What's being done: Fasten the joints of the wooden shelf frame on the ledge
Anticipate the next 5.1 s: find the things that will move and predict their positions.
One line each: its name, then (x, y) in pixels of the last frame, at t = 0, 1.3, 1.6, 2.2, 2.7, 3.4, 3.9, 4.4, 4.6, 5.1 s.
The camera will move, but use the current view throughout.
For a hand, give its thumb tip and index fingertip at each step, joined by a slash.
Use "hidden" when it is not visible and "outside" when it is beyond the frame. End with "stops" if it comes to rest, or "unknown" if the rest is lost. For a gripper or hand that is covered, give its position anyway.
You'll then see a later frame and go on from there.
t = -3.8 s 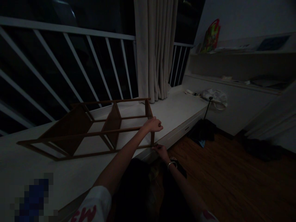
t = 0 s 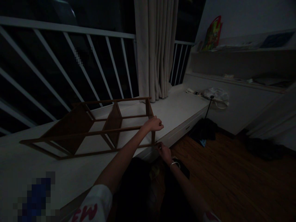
right hand: (158, 147)/(159, 145) (156, 148)/(156, 146) (158, 147)/(158, 144) (158, 149)/(157, 145) (159, 150)/(157, 146) (156, 149)/(155, 150) (155, 148)/(154, 151) (156, 150)/(154, 148) stops

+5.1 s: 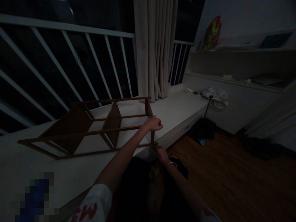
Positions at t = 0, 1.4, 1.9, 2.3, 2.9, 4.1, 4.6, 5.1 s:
right hand: (156, 151)/(153, 148) (156, 147)/(156, 145) (159, 147)/(159, 143) (159, 146)/(161, 147) (157, 149)/(156, 148) (156, 150)/(155, 148) stops

